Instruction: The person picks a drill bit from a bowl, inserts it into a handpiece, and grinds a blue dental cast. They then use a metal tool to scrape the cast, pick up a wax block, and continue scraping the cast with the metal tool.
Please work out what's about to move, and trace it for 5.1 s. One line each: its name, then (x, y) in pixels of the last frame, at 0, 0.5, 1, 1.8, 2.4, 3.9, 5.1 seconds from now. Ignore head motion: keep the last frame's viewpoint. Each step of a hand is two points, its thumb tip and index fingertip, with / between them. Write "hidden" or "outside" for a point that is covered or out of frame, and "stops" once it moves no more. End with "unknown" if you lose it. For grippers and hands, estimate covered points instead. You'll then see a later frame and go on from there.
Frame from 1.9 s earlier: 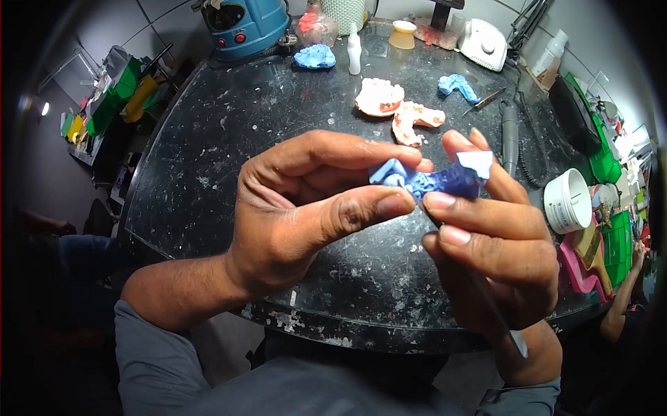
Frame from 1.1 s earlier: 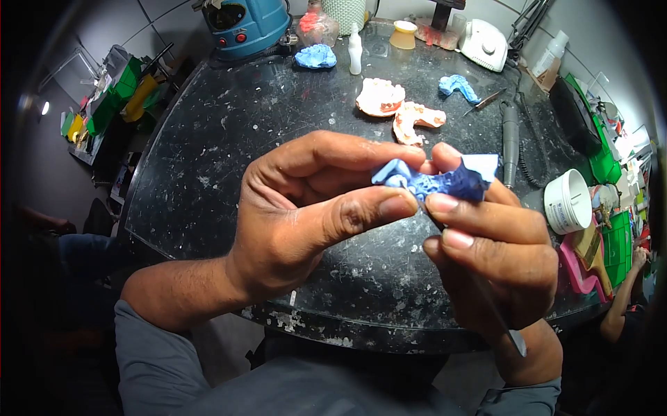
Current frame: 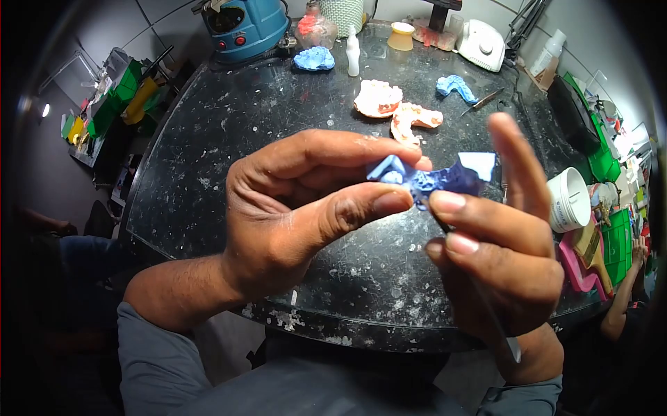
blue horseshoe dental cast with tall ends: (429, 180) (430, 181) (429, 179) (431, 187) (430, 184) (414, 168) (411, 162)
metal scraping tool: (473, 280) (472, 273) (469, 272) (470, 279) (466, 277) (482, 262) (487, 260)
left hand: (384, 217)/(388, 148) (388, 204)/(394, 147) (383, 200)/(396, 147) (383, 223)/(386, 164) (384, 222)/(383, 159) (331, 113)/(380, 123) (342, 144)/(373, 118)
right hand: (430, 244)/(467, 243) (423, 239)/(453, 231) (420, 233)/(446, 230) (421, 249)/(459, 241) (419, 248)/(451, 243) (446, 232)/(490, 224) (461, 207)/(467, 213)

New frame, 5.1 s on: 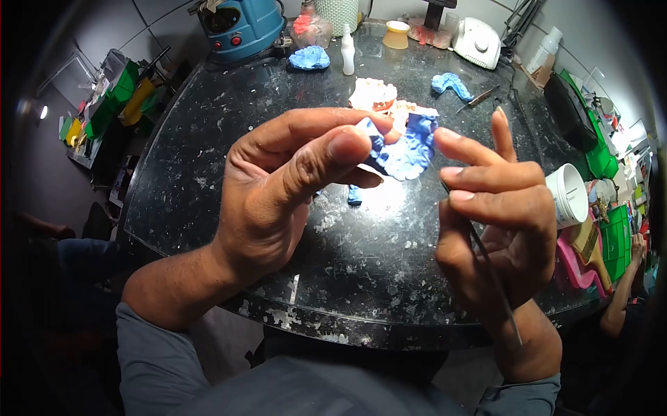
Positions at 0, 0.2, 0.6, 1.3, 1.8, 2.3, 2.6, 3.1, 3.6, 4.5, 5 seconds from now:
blue horseshoe dental cast with tall ends: (403, 156) (403, 155) (402, 155) (402, 155) (403, 155) (401, 155) (401, 155) (399, 157) (396, 150) (389, 155) (384, 157)
metal scraping tool: (483, 255) (469, 260) (469, 260) (469, 257) (471, 258) (474, 259) (471, 258) (477, 253) (466, 253) (484, 239) (493, 243)
left hand: (333, 138)/(365, 114) (333, 142)/(364, 115) (340, 157)/(365, 121) (340, 156)/(364, 122) (345, 159)/(366, 123) (336, 153)/(360, 119) (340, 159)/(362, 120) (340, 158)/(362, 122) (334, 152)/(360, 111) (327, 128)/(363, 114) (310, 105)/(359, 109)
right hand: (455, 202)/(460, 206) (454, 204)/(456, 211) (450, 209)/(453, 211) (445, 209)/(451, 213) (447, 208)/(454, 212) (430, 218)/(456, 211) (433, 215)/(451, 213) (436, 209)/(455, 204) (441, 208)/(449, 210) (455, 196)/(465, 191) (461, 197)/(475, 186)

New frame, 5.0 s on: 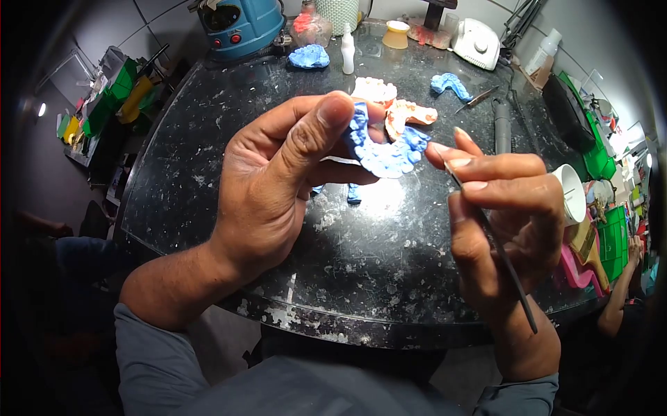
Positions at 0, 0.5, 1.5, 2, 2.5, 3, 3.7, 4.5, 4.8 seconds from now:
blue horseshoe dental cast with tall ends: (387, 156) (385, 140) (385, 138) (415, 157) (397, 228) stops
metal scraping tool: (494, 241) (488, 232) (478, 234) (509, 237) (541, 168) (515, 147) (462, 181) (493, 118) (486, 129)
thin blue dental arch cast: (352, 191) (352, 191) (352, 191) (352, 191) (352, 191) (352, 191) (352, 191) (363, 141) (369, 144)
left hand: (314, 102)/(362, 107) (332, 110)/(373, 122) (315, 95)/(359, 114) (370, 143)/(392, 136) (383, 208)/(396, 191) (347, 139)/(362, 137) (356, 127)/(357, 118) (354, 136)/(352, 127) (362, 139)/(364, 119)
right hand: (462, 196)/(478, 185) (455, 195)/(468, 181) (444, 199)/(461, 186) (472, 183)/(485, 170) (511, 122)/(513, 111) (492, 108)/(479, 108) (444, 155)/(440, 136) (464, 128)/(453, 142) (462, 133)/(455, 156)

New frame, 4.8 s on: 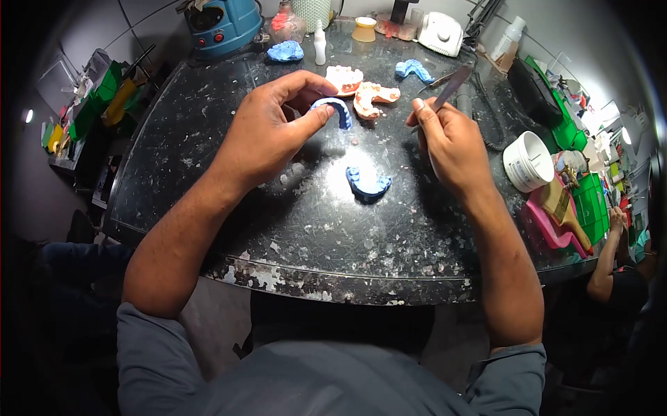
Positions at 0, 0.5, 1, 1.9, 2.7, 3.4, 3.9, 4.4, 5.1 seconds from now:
metal scraping tool: (442, 98) (440, 97) (413, 135) hidden hidden hidden hidden hidden hidden
thin blue dental arch cast: (336, 105) (333, 145) (327, 151) stops
small yellow rubber cup: (364, 29) (364, 29) (373, 32) (411, 103) (402, 129) (392, 148) (382, 142) (380, 143) (337, 129)
left hand: (332, 109)/(333, 95) (324, 132)/(324, 115) (385, 20)/(373, 5) (395, 91)/(395, 71) (391, 142)/(395, 97) (376, 120)/(399, 119) (385, 136)/(387, 105) (394, 158)/(397, 119) (348, 99)/(345, 102)
right hand: (419, 102)/(417, 125) (419, 99)/(418, 124) (414, 141)/(429, 149) (390, 116)/(414, 78) (385, 149)/(386, 130) (378, 154)/(379, 150) (366, 164)/(379, 126) (378, 157)/(383, 152) (349, 162)/(374, 147)

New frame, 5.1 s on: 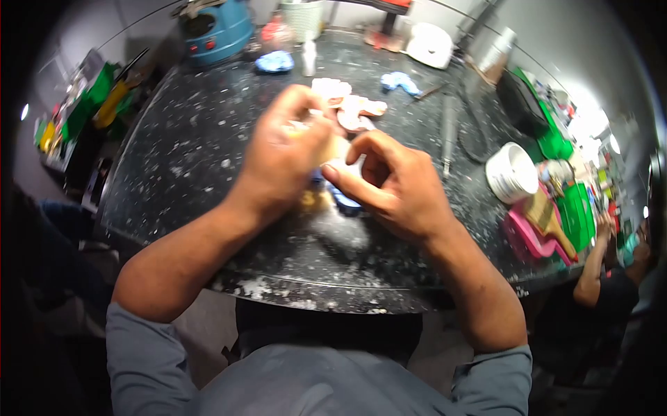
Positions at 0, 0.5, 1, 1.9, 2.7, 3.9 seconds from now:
small yellow rubber cup: (321, 144) (225, 100) (188, 102) (148, 107) (155, 103) hidden
left hand: (332, 116)/(330, 118) (230, 48)/(224, 77) (170, 96)/(175, 60) (157, 113)/(152, 100) (161, 92)/(155, 97) (166, 78)/(151, 87)
right hand: (331, 177)/(357, 162) (354, 157)/(368, 162) (350, 169)/(365, 173) stops

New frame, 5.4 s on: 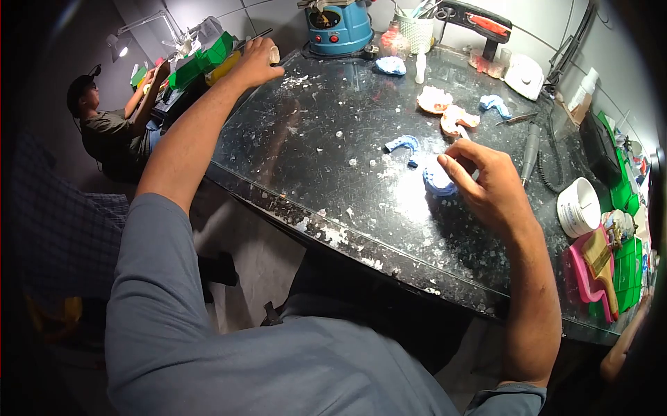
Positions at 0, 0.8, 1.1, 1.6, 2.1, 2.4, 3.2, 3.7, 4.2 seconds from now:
metal scraping tool: (466, 138) (477, 154) (480, 157) (500, 126) (538, 100) (551, 127) (563, 131) (493, 155) (471, 168)
small yellow rubber cup: (272, 55) (367, 74) (357, 76) (353, 75) (340, 74) stops
blue dental arch cast with flat base: (494, 104) (494, 104) (494, 104) (494, 104) (494, 104) (494, 104) (498, 70) (419, 115) (419, 133)
left hand: (280, 62)/(272, 43) (358, 86)/(347, 69) (354, 88)/(359, 67) (347, 83)/(340, 65) (344, 71)/(336, 63) (409, 91)/(407, 80) (495, 74)/(491, 60) (430, 125)/(443, 122) (436, 138)/(446, 126)
right hand: (445, 158)/(453, 163) (482, 161)/(492, 159) (488, 160)/(493, 157) (507, 138)/(510, 136) (529, 113)/(531, 114) (540, 113)/(540, 112) (553, 112)/(553, 103) (477, 140)/(475, 114) (448, 150)/(454, 136)

